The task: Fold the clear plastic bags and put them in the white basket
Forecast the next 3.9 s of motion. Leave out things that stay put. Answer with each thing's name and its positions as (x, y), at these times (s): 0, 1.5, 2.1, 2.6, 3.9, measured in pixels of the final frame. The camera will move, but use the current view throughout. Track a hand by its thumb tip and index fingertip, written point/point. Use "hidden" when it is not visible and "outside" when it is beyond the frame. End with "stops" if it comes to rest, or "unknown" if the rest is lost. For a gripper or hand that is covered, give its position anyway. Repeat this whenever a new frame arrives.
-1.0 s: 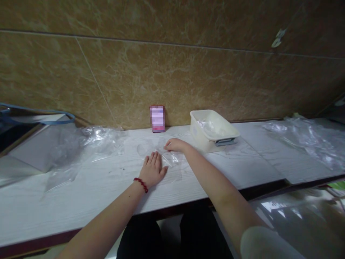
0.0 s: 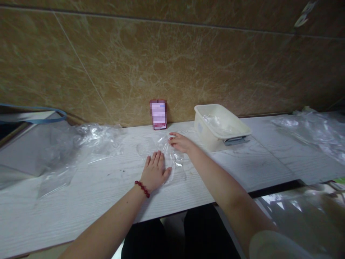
clear plastic bag: (169, 160) (168, 160) (159, 163) stops
right hand: (169, 142)/(170, 134) (162, 142)/(164, 135) (159, 155)/(152, 154) (151, 163)/(145, 159) (157, 149)/(153, 149)

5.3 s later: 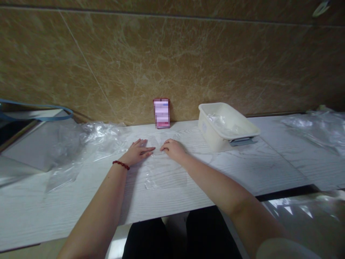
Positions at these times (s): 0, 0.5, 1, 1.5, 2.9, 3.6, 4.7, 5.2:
clear plastic bag: (162, 163) (162, 162) (162, 161) (167, 160) (177, 158) (176, 157) (172, 158) (174, 162)
left hand: (151, 153)/(153, 149) (151, 155)/(152, 148) (151, 157)/(152, 147) (150, 154)/(153, 143) (182, 147)/(180, 150) (173, 151)/(175, 150) (169, 154)/(170, 152) (175, 157)/(178, 151)
right hand: (165, 149)/(160, 150) (167, 147)/(162, 147) (162, 158)/(165, 146) (188, 144)/(191, 141) (181, 153)/(181, 147) (189, 153)/(186, 151) (181, 159)/(179, 153) (181, 160)/(179, 155)

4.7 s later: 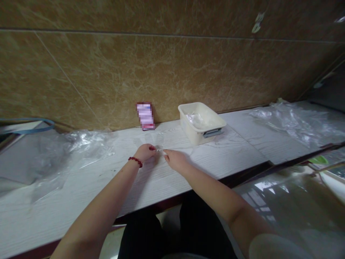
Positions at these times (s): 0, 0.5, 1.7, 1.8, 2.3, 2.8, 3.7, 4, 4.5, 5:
clear plastic bag: (157, 155) (159, 159) (153, 163) (153, 164) (148, 174) (147, 176) (140, 179) (139, 177) (138, 161) (137, 163)
left hand: (154, 152)/(156, 151) (159, 154)/(163, 149) (144, 204)/(148, 182) (142, 208)/(147, 187) (131, 215)/(138, 208) (131, 217)/(137, 211) (128, 222)/(130, 206) (123, 201)/(124, 198) (125, 160)/(125, 162) (118, 158)/(117, 157)
right hand: (165, 155)/(163, 150) (164, 156)/(163, 152) (169, 182)/(166, 165) (171, 192)/(166, 171) (172, 205)/(166, 181) (171, 203)/(164, 184) (160, 194)/(153, 193) (154, 182)/(151, 180) (152, 153)/(155, 152) (154, 154)/(155, 153)

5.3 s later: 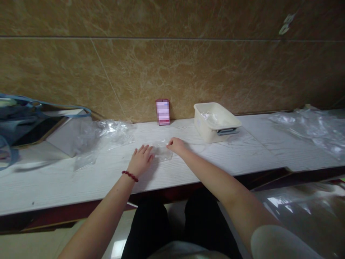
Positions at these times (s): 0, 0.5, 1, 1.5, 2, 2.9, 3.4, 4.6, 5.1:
clear plastic bag: (157, 152) (155, 154) (155, 154) (158, 153) (156, 155) (152, 156) (151, 156) (153, 155) (155, 157)
left hand: (152, 155)/(152, 148) (154, 150)/(153, 145) (148, 155)/(142, 149) (155, 165)/(155, 157) (155, 163)/(157, 160) (133, 159)/(134, 156) (134, 157)/(133, 158) (137, 155)/(138, 154) (145, 157)/(140, 154)
right hand: (167, 147)/(169, 145) (158, 148)/(157, 145) (160, 151)/(166, 142) (170, 159)/(170, 150) (164, 166)/(162, 160) (159, 148)/(161, 139) (156, 153)/(156, 144) (156, 153)/(156, 144) (153, 149)/(153, 141)

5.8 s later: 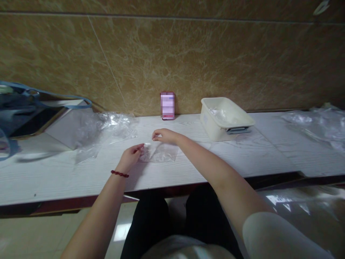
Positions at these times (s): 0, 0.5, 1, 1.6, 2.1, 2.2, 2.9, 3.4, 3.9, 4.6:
clear plastic bag: (158, 152) (158, 152) (159, 153) (158, 154) (158, 154) (158, 154) (153, 151) (154, 150) (157, 151) (168, 134)
left hand: (142, 149)/(144, 145) (147, 142)/(150, 141) (153, 148)/(144, 135) (153, 149)/(144, 133) (149, 141)/(151, 132) (146, 138)/(149, 133) (145, 153)/(143, 149) (151, 162)/(152, 150) (150, 163)/(153, 156) (161, 128)/(166, 127)
right hand: (154, 140)/(152, 140) (151, 139)/(150, 139) (151, 142)/(149, 135) (152, 147)/(150, 145) (150, 147)/(150, 146) (150, 147)/(150, 145) (152, 149)/(151, 141) (154, 151)/(152, 142) (170, 156)/(166, 152) (182, 127)/(177, 129)

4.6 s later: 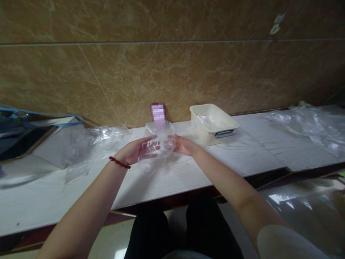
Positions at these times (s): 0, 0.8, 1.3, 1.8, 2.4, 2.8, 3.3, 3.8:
clear plastic bag: (159, 144) (161, 147) (161, 151) (163, 150) (165, 146) (165, 145) (163, 142) (162, 141)
left hand: (151, 139)/(157, 137) (156, 144)/(157, 140) (152, 142)/(155, 143) (156, 147)/(157, 143) (157, 153)/(159, 143) (158, 151)/(158, 148) (157, 144)/(157, 147) (156, 149)/(157, 146)
right hand: (172, 135)/(168, 137) (169, 142)/(166, 141) (171, 142)/(170, 141) (170, 141)/(170, 140) (174, 141)/(170, 140) (174, 139)/(171, 137) (157, 162)/(160, 154) (156, 161)/(160, 154)

